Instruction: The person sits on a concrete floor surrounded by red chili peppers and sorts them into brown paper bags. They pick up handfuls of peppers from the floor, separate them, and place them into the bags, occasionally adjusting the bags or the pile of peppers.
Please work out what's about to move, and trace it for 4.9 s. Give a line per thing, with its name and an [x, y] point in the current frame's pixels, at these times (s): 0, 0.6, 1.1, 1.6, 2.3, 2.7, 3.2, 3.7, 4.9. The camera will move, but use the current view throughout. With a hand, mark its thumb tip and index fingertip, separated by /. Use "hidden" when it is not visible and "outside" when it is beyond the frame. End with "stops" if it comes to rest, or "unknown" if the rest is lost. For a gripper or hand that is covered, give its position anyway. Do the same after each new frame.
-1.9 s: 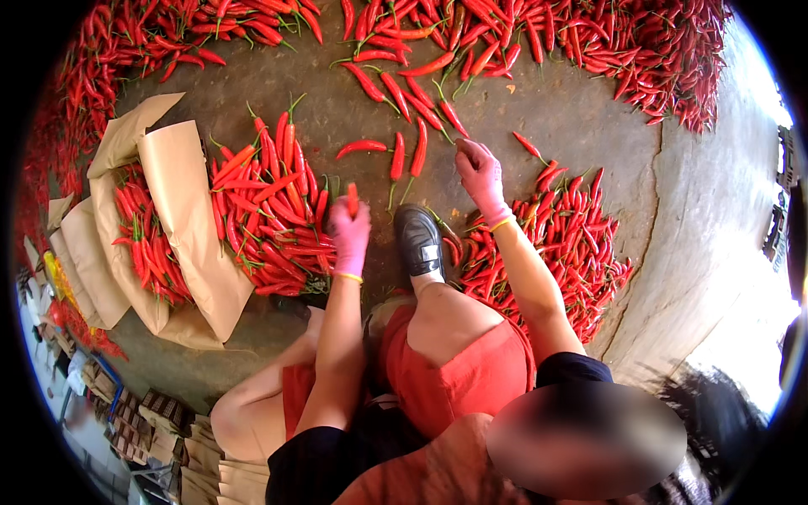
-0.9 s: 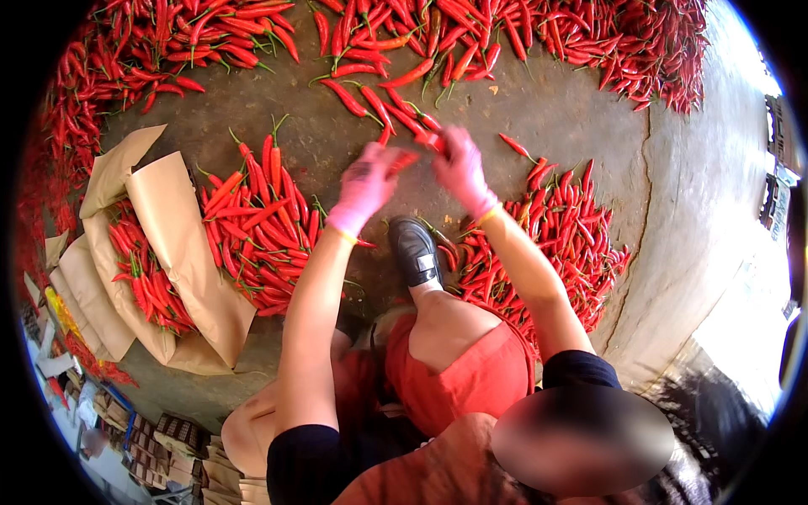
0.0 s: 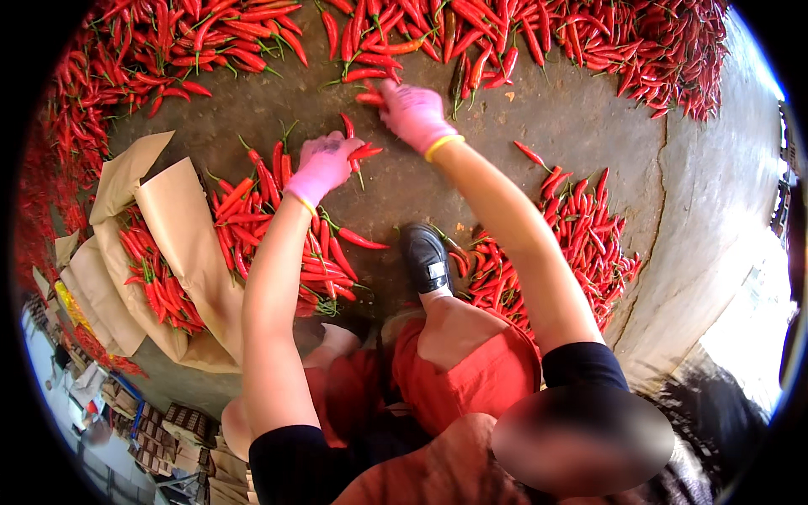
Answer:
handful of red chili peppers: [359, 149] [239, 178] [296, 172] [357, 217] [352, 167] [323, 158] [403, 163] [309, 55] [313, 148]
handful of red chili peppers: hidden hidden hidden [484, 51] [480, 144] [422, 129] [465, 130] [504, 20] [355, 169]
left hand: [354, 160]/[356, 145] [262, 178]/[252, 165] [325, 175]/[313, 155] [353, 227]/[357, 213] [366, 187]/[363, 174] [349, 165]/[339, 154] [434, 173]/[431, 161] [338, 62]/[333, 58] [332, 155]/[325, 145]
right hand: [385, 109]/[390, 94] [421, 166]/[418, 153] [428, 205]/[431, 190] [485, 56]/[490, 43] [466, 162]/[475, 157] [428, 142]/[432, 125] [461, 145]/[460, 134] [489, 32]/[495, 20] [377, 169]/[372, 156]

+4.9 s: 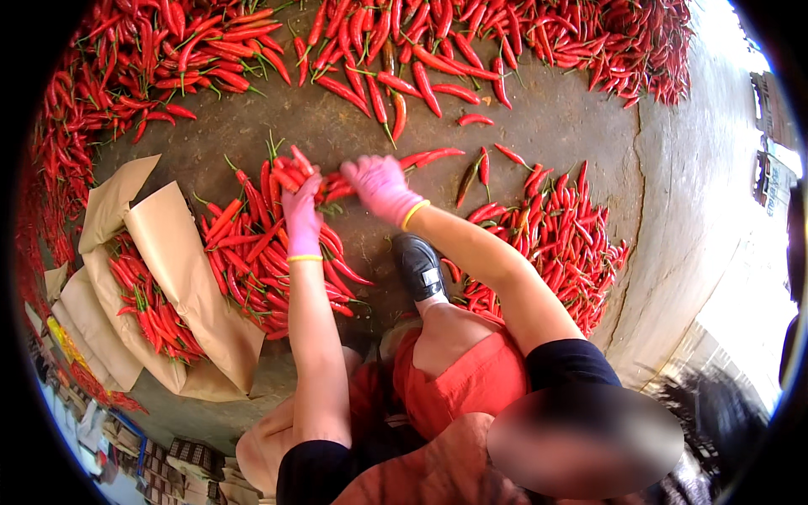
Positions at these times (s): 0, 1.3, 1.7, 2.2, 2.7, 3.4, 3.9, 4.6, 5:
handful of red chili peppers: [294, 170] [435, 225] [437, 230] [413, 279] [335, 155] [132, 274] hidden hidden hidden
left hand: [315, 175]/[306, 165] [430, 223]/[431, 219] [429, 229]/[433, 221] [411, 285]/[413, 268] [344, 168]/[340, 158] [183, 310]/[149, 290] [209, 343]/[174, 324] [337, 246]/[339, 221] [370, 180]/[378, 170]
right hand: [360, 185]/[355, 172] [466, 86]/[463, 65] [471, 91]/[474, 72] [346, 194]/[338, 187] [341, 169]/[329, 149] [301, 217]/[286, 186] [414, 209]/[407, 188] [487, 242]/[471, 225] [450, 133]/[443, 115]

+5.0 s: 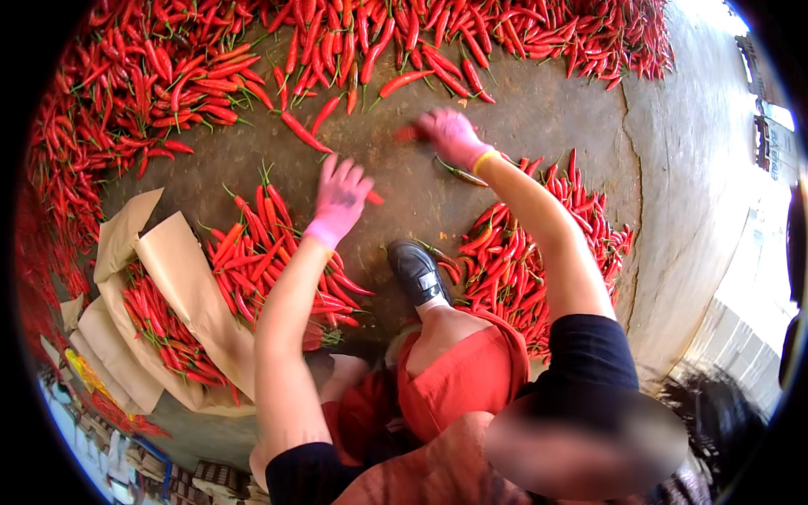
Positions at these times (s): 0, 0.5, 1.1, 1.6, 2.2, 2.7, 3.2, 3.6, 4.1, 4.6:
handful of red chili peppers: hidden hidden [394, 185] [397, 185] [367, 192] [377, 215] [349, 79] [358, 94] [426, 113] [415, 185]
left hand: [360, 194]/[365, 183] [317, 247]/[308, 217] [322, 244]/[315, 224] [344, 182]/[334, 172] [291, 195]/[287, 183] [324, 215]/[319, 202] [276, 93]/[270, 81] [359, 148]/[356, 137] [352, 282]/[351, 272] [336, 171]/[319, 162]
right hand: [432, 139]/[423, 122] [423, 55]/[434, 44] [456, 36]/[482, 18] [430, 176]/[424, 161] [385, 183]/[380, 170] [398, 212]/[389, 199] [355, 96]/[354, 76] [378, 108]/[371, 85] [436, 126]/[434, 105] [426, 193]/[430, 178]

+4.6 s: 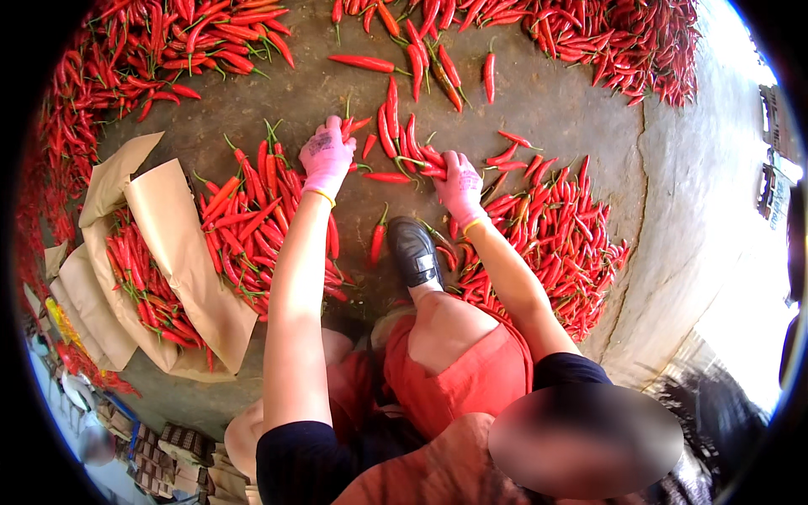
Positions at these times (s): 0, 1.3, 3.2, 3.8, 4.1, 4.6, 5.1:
handful of red chili peppers: [432, 164] [381, 198] hidden hidden hidden hidden hidden
handful of red chili peppers: hidden hidden hidden [356, 139] [351, 139] [359, 139] [358, 169]
handful of red chili peppers: hidden hidden hidden [412, 115] [427, 108] [392, 41] [346, 102]
left hand: [351, 137]/[335, 125] [368, 207]/[363, 186] [350, 235]/[353, 212] [356, 221]/[356, 194] [363, 164]/[365, 149] [354, 151]/[349, 133] [360, 180]/[349, 165]
right hand: [439, 176]/[445, 160] [375, 232]/[362, 187] [496, 96]/[494, 80] [421, 126]/[424, 100] [433, 117]/[438, 99] [396, 49]/[396, 34] [369, 108]/[357, 92]

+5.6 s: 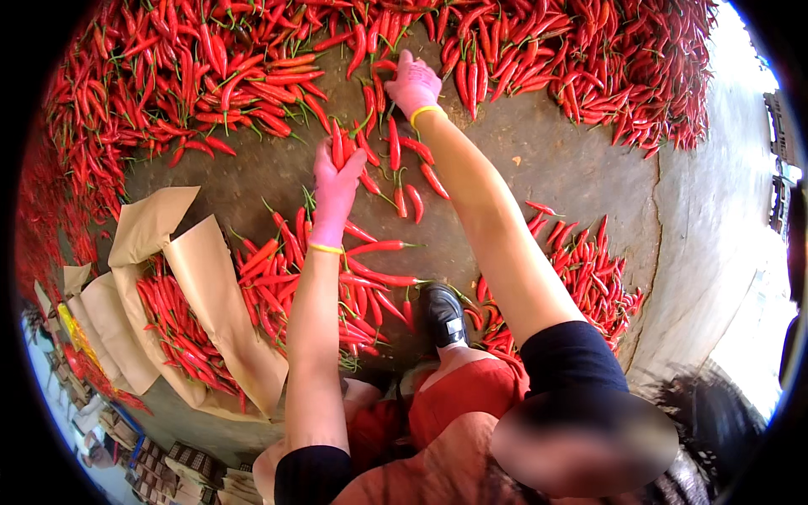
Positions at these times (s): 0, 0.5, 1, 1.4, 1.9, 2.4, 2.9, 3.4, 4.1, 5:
handful of red chili peppers: [343, 149] [336, 141] [318, 184] [393, 143] [364, 134] [287, 243] [328, 130] [284, 198] [178, 335] hidden
handful of red chili peppers: [389, 71] [421, 162] [380, 78] [419, 82] [499, 152] [426, 167] [412, 89] [322, 200] hidden hidden
left hand: [360, 151]/[349, 141] [358, 145]/[348, 131] [341, 192]/[330, 184] [401, 156]/[395, 136] [379, 155]/[370, 126] [290, 248]/[288, 232] [339, 138]/[315, 116] [308, 217]/[296, 177] [198, 339]/[168, 327] [191, 330]/[164, 326]
right hand: [393, 84]/[407, 58] [415, 175]/[413, 167] [386, 91]/[393, 73] [424, 98]/[421, 81] [498, 165]/[503, 139] [434, 180]/[433, 151] [410, 109]/[418, 83] [319, 240]/[306, 198] [380, 191]/[360, 164] [396, 262]/[394, 248]

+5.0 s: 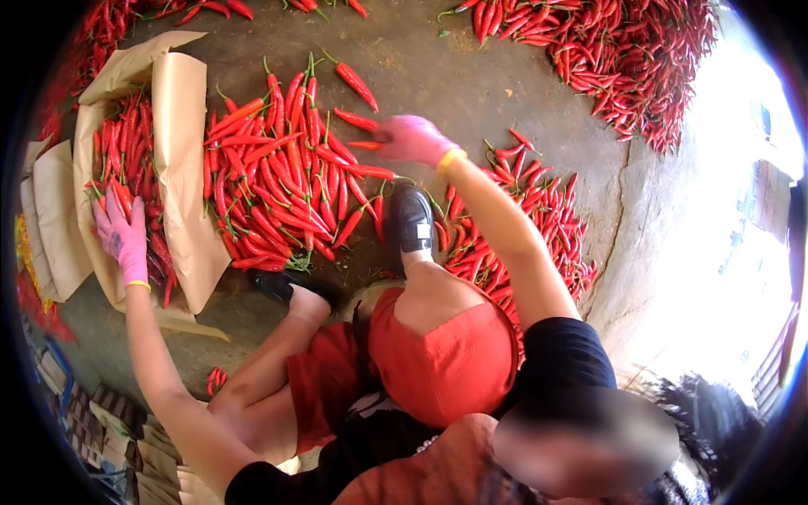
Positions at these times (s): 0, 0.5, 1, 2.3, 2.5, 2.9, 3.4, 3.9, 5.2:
paper-lined crate of chili peppers: [141, 183] [141, 183] [141, 183] [130, 206] [134, 194] [132, 191] [126, 178] [133, 181] [128, 185]
left hand: [134, 199]/[108, 186] [132, 198]/[107, 185] [173, 227]/[146, 195] [170, 285]/[146, 298] [148, 287]/[126, 288] [150, 287]/[146, 298] [142, 272]/[138, 277] [142, 269]/[134, 274] [164, 214]/[132, 193]
right hand: [381, 153]/[381, 142] [492, 268]/[488, 248] [394, 179]/[380, 156] [136, 80]/[114, 63] [162, 77]/[153, 40] [175, 67]/[173, 48] [174, 56]/[170, 37] [178, 57]/[176, 33] [154, 180]/[134, 167]

